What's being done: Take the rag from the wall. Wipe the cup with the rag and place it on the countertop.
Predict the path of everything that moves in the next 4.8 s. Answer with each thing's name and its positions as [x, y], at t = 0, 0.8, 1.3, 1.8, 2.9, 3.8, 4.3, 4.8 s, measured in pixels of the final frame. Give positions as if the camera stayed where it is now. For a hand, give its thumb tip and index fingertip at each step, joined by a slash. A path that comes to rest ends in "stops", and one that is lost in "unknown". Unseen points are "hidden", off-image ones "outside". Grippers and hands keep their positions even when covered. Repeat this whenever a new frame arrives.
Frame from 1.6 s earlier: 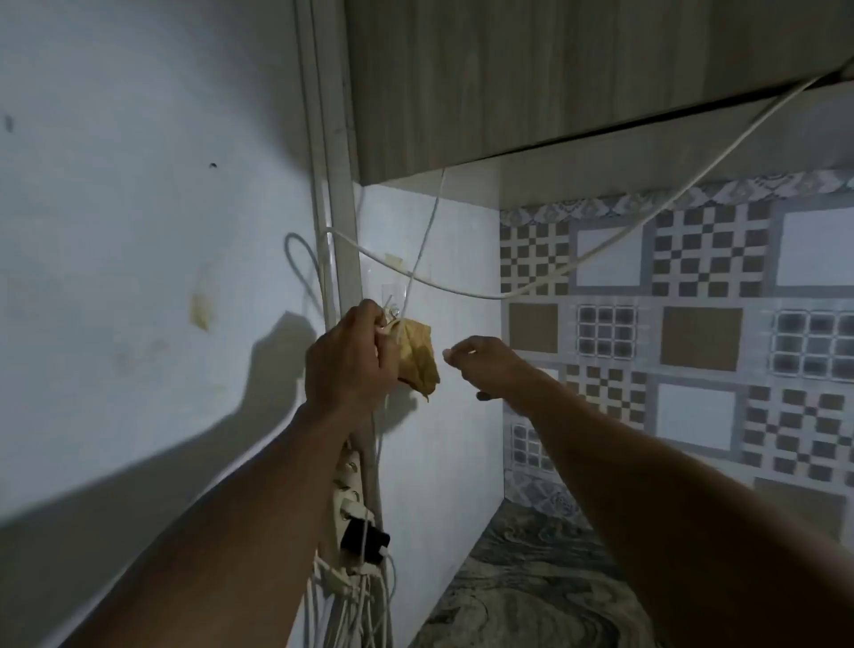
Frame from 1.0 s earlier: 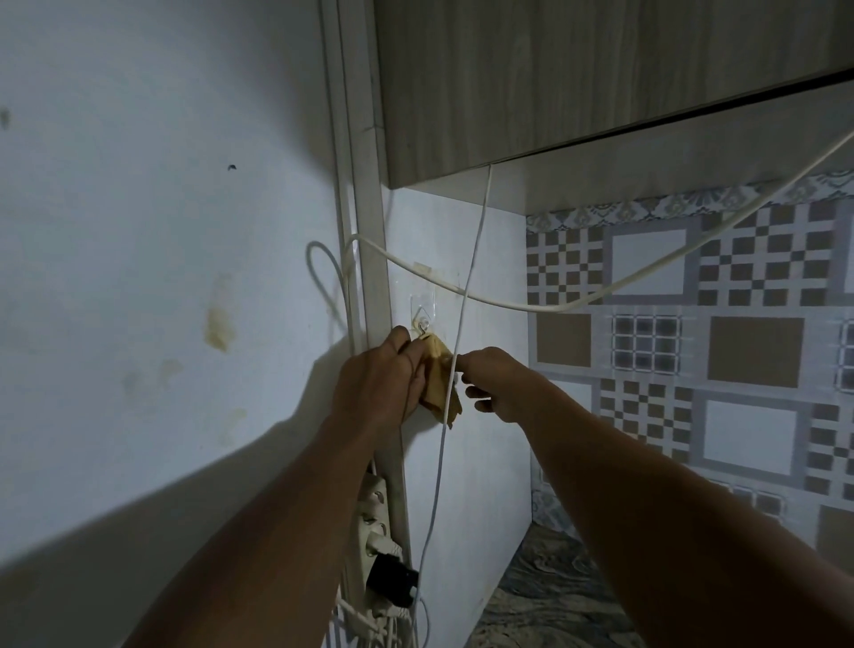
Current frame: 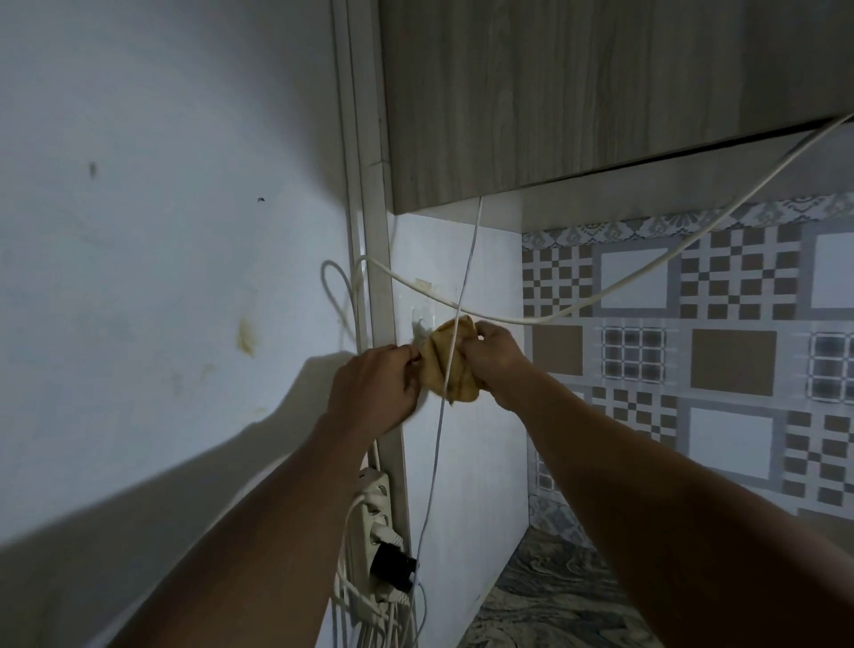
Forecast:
yellow rag: [452, 359] [465, 407] [510, 448] [639, 540] [852, 615] outside outside outside
thin white cable: [444, 387] [444, 387] [447, 412] [475, 500] stops
left hand: [420, 367]/[420, 361] [440, 387]/[437, 375] [476, 390]/[459, 368] [602, 486]/[587, 492] [779, 554]/[777, 570] outside outside outside
right hand: [460, 338]/[453, 336] [476, 371]/[468, 370] [529, 397]/[515, 391] [655, 456]/[646, 458] outside outside outside outside

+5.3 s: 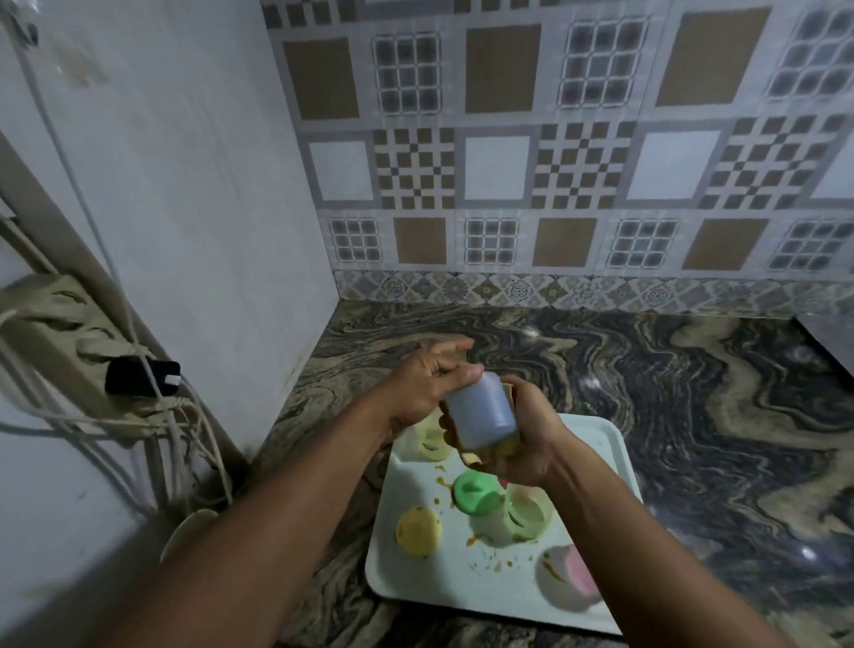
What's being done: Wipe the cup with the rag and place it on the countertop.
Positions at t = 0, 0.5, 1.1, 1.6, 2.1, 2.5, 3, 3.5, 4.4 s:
yellow rag: [496, 449] [509, 426] [509, 378] [510, 338] [508, 340] [512, 342] [501, 350] [506, 352] [493, 361]
translucent blue cup: [482, 410] [497, 387] [496, 377] [501, 363] [493, 366] [495, 371] [488, 379] [480, 384] [458, 359]
left hand: [474, 370]/[486, 374] [494, 366]/[506, 361] [501, 374]/[510, 370] [500, 389]/[485, 357] [502, 383]/[481, 324] [503, 394]/[494, 341] [503, 408]/[486, 340] [486, 409]/[484, 340] [468, 379]/[463, 333]
right hand: [500, 379]/[461, 399] [513, 359]/[477, 378] [518, 340]/[497, 373] [534, 333]/[513, 351] [524, 340]/[503, 354] [528, 346]/[511, 357] [523, 354]/[508, 367] [514, 353]/[497, 367] [500, 352]/[477, 355]

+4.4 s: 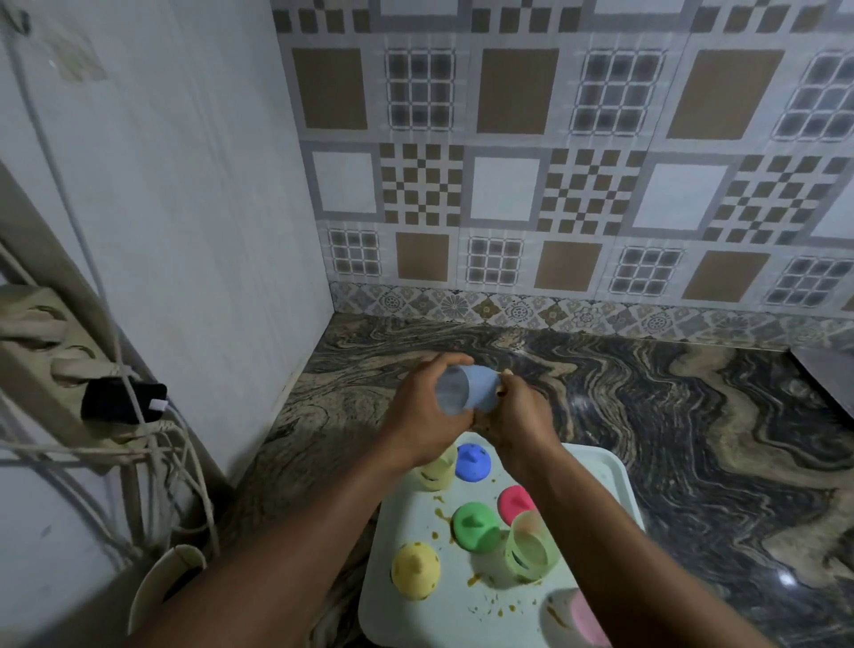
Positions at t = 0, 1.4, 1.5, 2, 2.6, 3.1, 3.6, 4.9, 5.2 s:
yellow rag: [500, 390] [533, 423] [532, 423] [516, 437] [514, 410] [509, 397] [525, 384] [519, 379] [511, 362]
translucent blue cup: [467, 390] [467, 365] stops
blue lid: [471, 462] [473, 470] [475, 468] [477, 430] [489, 403] [489, 411] [500, 390] [497, 385] [496, 371]
left hand: [476, 411]/[471, 362] [473, 456]/[476, 444] [479, 452]/[474, 449] [484, 410]/[481, 410] [488, 394]/[481, 399] [480, 382]/[473, 396] [500, 362]/[495, 379] [474, 340]/[485, 378] [456, 333]/[470, 362]
right hand: [507, 381]/[483, 383] [529, 410]/[519, 424] [529, 413]/[517, 421] [522, 439]/[495, 421] [521, 386]/[490, 389] [502, 391]/[496, 396] [517, 367]/[501, 370] [516, 371]/[500, 378] [509, 362]/[489, 368]

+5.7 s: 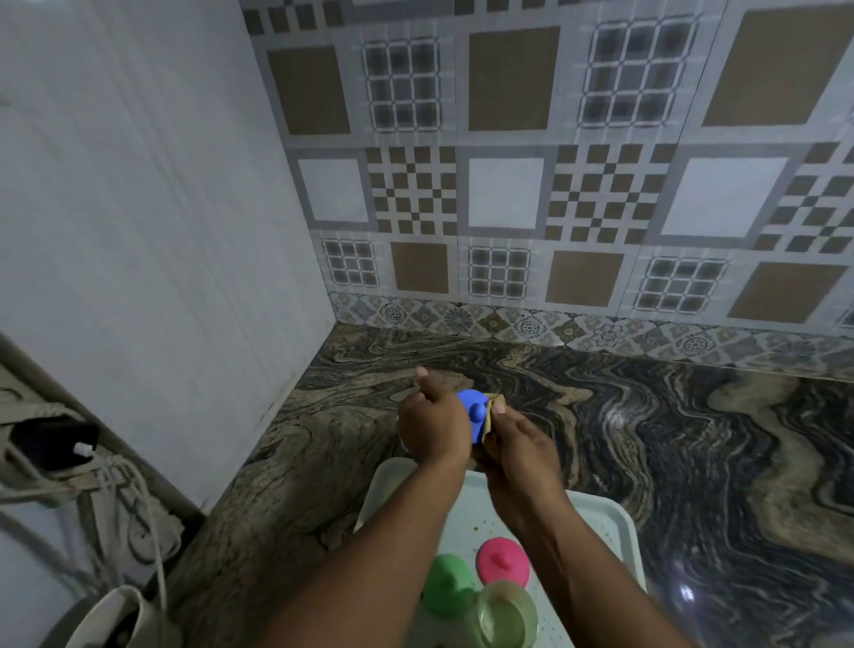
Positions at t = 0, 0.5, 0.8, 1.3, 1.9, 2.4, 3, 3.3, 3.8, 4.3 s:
yellow rag: [492, 420] [494, 406] [487, 386] [489, 396] [503, 390] [488, 408] [482, 430] [483, 434] [482, 441] [482, 443]
blue lid: [474, 414] [472, 406] [463, 381] [460, 401] [480, 397] [459, 408] [416, 416] [422, 416] [429, 417] [435, 417]
left hand: [421, 362]/[449, 399] [426, 357]/[442, 397] [403, 351]/[433, 378] [415, 363]/[445, 391] [449, 361]/[452, 369] [457, 408]/[458, 387] [419, 418]/[417, 403] [421, 415]/[414, 407] [431, 415]/[418, 409] [438, 414]/[441, 402]
right hand: [490, 408]/[472, 407] [492, 399]/[476, 403] [482, 384]/[469, 385] [479, 394]/[470, 396] [503, 377]/[486, 387] [501, 390]/[483, 404] [487, 411]/[473, 422] [487, 424]/[477, 428] [485, 429]/[475, 435] [487, 430]/[477, 437]

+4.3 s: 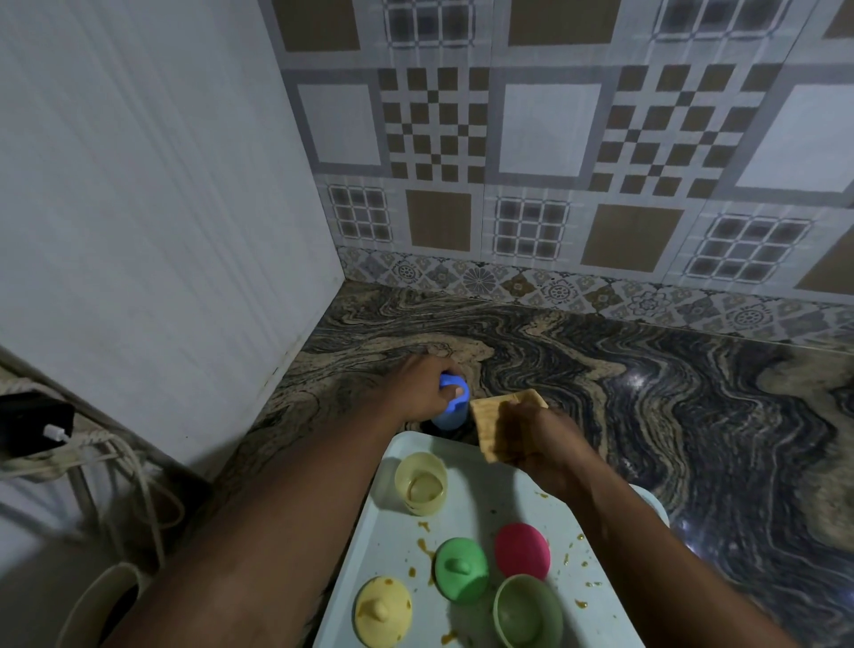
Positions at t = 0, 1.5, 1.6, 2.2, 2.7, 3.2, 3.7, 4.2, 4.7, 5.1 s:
yellow rag: [504, 424] [531, 469] [529, 476] [447, 501] [435, 579] [469, 578] [499, 564] [500, 465] [492, 543] [482, 535]
translucent yellow cup: [420, 484] [420, 484] [431, 484] [439, 508] [448, 524] [467, 506] [485, 487] [490, 487] [490, 488] [483, 487]
left hand: [456, 388]/[459, 375] [447, 463]/[434, 449] [444, 501]/[434, 476] [442, 508]/[448, 509] [447, 517]/[458, 513] [453, 489]/[469, 491] [463, 477]/[478, 481] [481, 545]/[467, 463] [492, 557]/[476, 457] [481, 545]/[471, 459]
right hand: [510, 409]/[498, 416] [574, 428]/[519, 442] [570, 441]/[518, 448] [465, 479]/[419, 474] [474, 493]/[433, 502] [469, 501]/[423, 515] [503, 496]/[444, 512] [526, 469]/[496, 442] [513, 476]/[487, 462] [515, 475]/[482, 464]

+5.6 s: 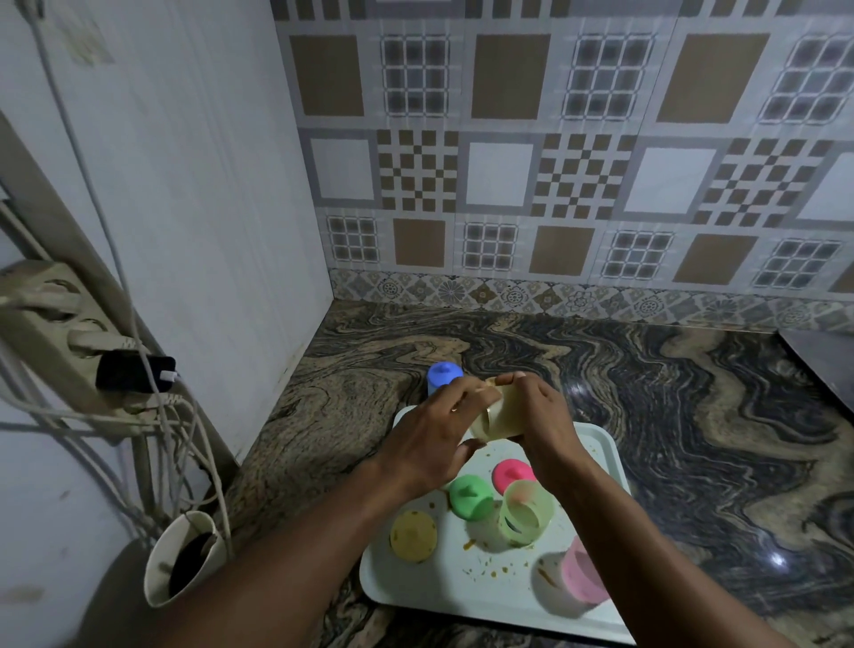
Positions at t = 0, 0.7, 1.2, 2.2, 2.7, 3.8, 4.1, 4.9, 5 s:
yellow rag: hidden hidden hidden [587, 402] [570, 399] [481, 508] [444, 523] [473, 502] [479, 515]
translucent yellow cup: [498, 413] [494, 418] [488, 426] [507, 376] [507, 373] [493, 394] stops
yellow lid: [414, 534] [414, 534] [414, 534] [414, 534] [414, 534] [426, 533] [420, 514] [458, 486] [455, 497]
left hand: [484, 440]/[495, 385] [486, 442]/[489, 384] [501, 448]/[495, 392] [505, 395]/[506, 358] [505, 387]/[502, 344] [426, 527]/[430, 511] [419, 510]/[421, 496] [452, 475]/[454, 477] [447, 458]/[450, 463]
right hand: [517, 383]/[493, 384] [512, 384]/[488, 388] [516, 391]/[491, 396] [589, 382]/[580, 392] [579, 386]/[564, 393] [490, 504]/[461, 505] [458, 539]/[428, 504] [482, 474]/[463, 482] [478, 474]/[459, 488]

